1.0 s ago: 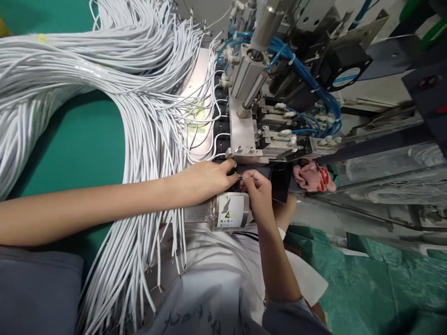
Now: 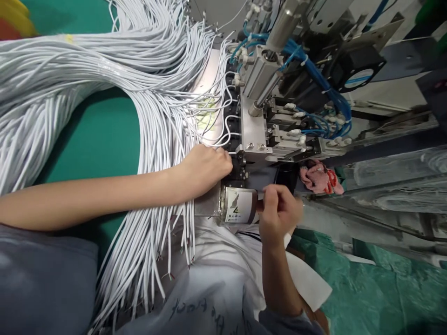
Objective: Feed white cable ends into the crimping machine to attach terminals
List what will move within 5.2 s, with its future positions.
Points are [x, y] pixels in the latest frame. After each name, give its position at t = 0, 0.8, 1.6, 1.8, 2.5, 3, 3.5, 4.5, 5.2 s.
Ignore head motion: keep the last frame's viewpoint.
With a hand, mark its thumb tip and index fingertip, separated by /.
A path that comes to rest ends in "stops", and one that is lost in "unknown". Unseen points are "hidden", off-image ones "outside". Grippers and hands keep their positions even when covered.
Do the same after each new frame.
white cable: [239, 158] [229, 133] stops
white cable: hidden [258, 202] [262, 198] [259, 191] [250, 174] [248, 174] [243, 174] [228, 153] [228, 153]
left hand: [213, 162]/[217, 166] [263, 211]/[266, 205] [256, 200]/[258, 206] [250, 192]/[250, 198] [236, 175]/[236, 180] [228, 176]/[242, 174] [222, 176]/[223, 180] [257, 241]/[263, 232] [257, 214]/[257, 221]
right hand: [264, 190]/[257, 196] [262, 206]/[270, 198] [267, 194]/[260, 196] [264, 191]/[258, 193] [262, 173]/[254, 180] [252, 171]/[252, 182] [251, 167]/[252, 180] [250, 242]/[248, 243] [286, 211]/[276, 198]

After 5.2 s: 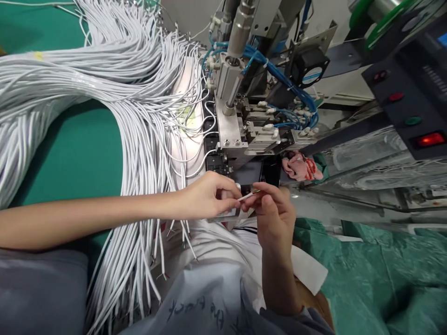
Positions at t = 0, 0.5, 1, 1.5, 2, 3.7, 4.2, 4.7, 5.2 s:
white cable: [244, 197] [242, 193] [240, 194] [239, 190] [233, 169] hidden hidden hidden hidden
left hand: [239, 203]/[240, 209] [236, 195]/[238, 199] [235, 197]/[239, 203] [232, 190]/[233, 198] [220, 172]/[221, 178] [211, 177]/[211, 184] [241, 203]/[244, 201] [235, 179]/[237, 187] [230, 176]/[233, 182]
right hand: [263, 195]/[254, 185] [248, 193]/[245, 195] [244, 190]/[240, 197] [243, 188]/[241, 197] [245, 171]/[237, 173] [192, 224]/[188, 228] [225, 210]/[225, 216] [240, 179]/[239, 178] [241, 175]/[237, 181]

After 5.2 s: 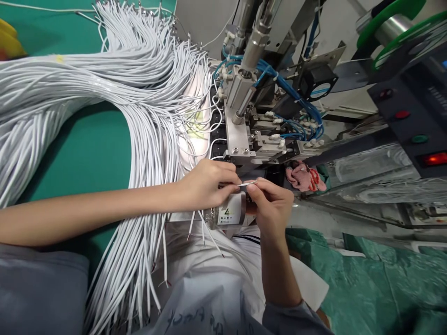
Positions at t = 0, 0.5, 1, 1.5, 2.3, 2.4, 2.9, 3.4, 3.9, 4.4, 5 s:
white cable: [244, 184] [241, 184] [240, 180] [239, 173] [236, 175] [233, 175] [225, 166] [218, 157] stops
white cable: [215, 244] [215, 244] [215, 244] [215, 244] [215, 244] [215, 244] [214, 234] [214, 224] [213, 216] [217, 226] [253, 203]
left hand: [237, 183]/[240, 190] [234, 182]/[235, 190] [234, 177]/[229, 184] [227, 175]/[227, 179] [219, 178]/[224, 179] [210, 179]/[211, 184] [217, 169]/[219, 175] [233, 234]/[226, 239] [205, 181]/[207, 188] [198, 195]/[198, 204] [248, 202]/[249, 204]
right hand: [248, 183]/[243, 189] [244, 186]/[240, 187] [243, 182]/[240, 188] [249, 171]/[242, 179] [241, 170]/[240, 182] [240, 169]/[241, 182] [222, 222]/[222, 222] [196, 252]/[191, 252] [230, 228]/[228, 227] [254, 212]/[251, 211] [270, 209]/[266, 197]

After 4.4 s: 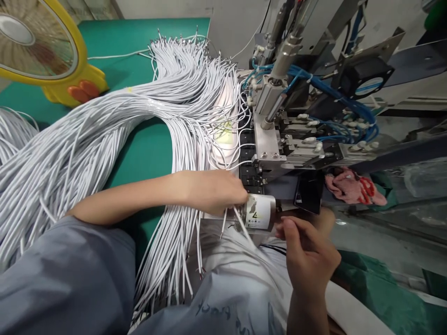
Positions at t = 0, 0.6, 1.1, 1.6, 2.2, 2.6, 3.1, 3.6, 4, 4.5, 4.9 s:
white cable: [244, 231] [285, 210] [281, 205] [274, 200] [273, 197] [274, 198] [274, 196] [272, 189] [266, 180] stops
left hand: [227, 198]/[227, 207] [278, 208]/[279, 210] [274, 203]/[278, 212] [267, 198]/[271, 208] [268, 194]/[265, 203] [276, 199]/[267, 206] [272, 195]/[265, 203] [272, 194]/[265, 198] [253, 181]/[252, 184] [248, 184]/[258, 182] [250, 182]/[258, 181]
right hand: [284, 221]/[281, 219] [303, 218]/[299, 205] [283, 204]/[279, 202] [276, 201]/[272, 203] [278, 198]/[272, 199] [276, 196]/[270, 196] [277, 192]/[272, 193] [279, 185]/[273, 193] [277, 178]/[270, 188] [269, 177]/[271, 190] [269, 177]/[269, 187]

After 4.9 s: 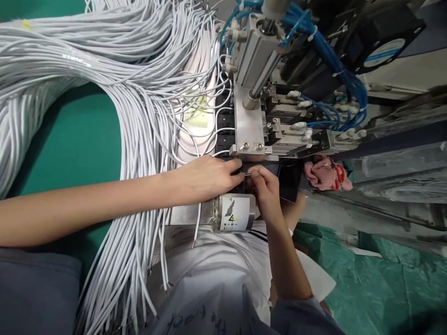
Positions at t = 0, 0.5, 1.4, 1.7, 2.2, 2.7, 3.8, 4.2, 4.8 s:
white cable: [247, 175] [242, 177] [222, 152] stops
white cable: [196, 233] [196, 233] [214, 231] [260, 211] [258, 196] [256, 194] [250, 176] [248, 176] [243, 175]
left hand: [227, 176]/[238, 174] [217, 178]/[220, 180] [196, 201]/[200, 212] [250, 211]/[252, 223] [252, 196]/[259, 209] [249, 197]/[252, 205] [228, 182]/[233, 182] [221, 179]/[240, 175] [224, 181]/[230, 178]
right hand: [250, 170]/[249, 181] [250, 168]/[250, 182] [294, 224]/[279, 232] [270, 205]/[263, 199] [269, 202]/[262, 199] [265, 194]/[257, 201] [262, 179]/[252, 186] [253, 172]/[253, 186] [250, 168]/[249, 182]

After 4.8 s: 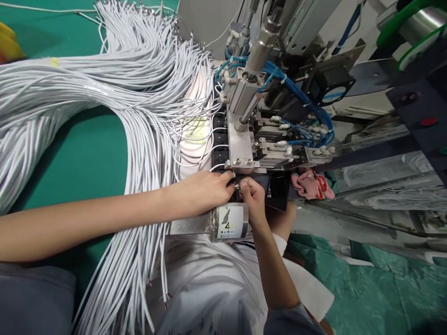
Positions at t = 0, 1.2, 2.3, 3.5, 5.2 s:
white cable: [236, 186] [222, 164] stops
bundle of white cables: [121, 85] [111, 77] [128, 85] [126, 87] hidden
left hand: [219, 191]/[224, 189] [207, 117]/[199, 95] [208, 95]/[198, 87] [192, 79]/[188, 75] unknown
right hand: [242, 180]/[242, 192] [239, 270]/[213, 278] [224, 211]/[209, 214] [229, 210]/[217, 211] [235, 213]/[219, 218]

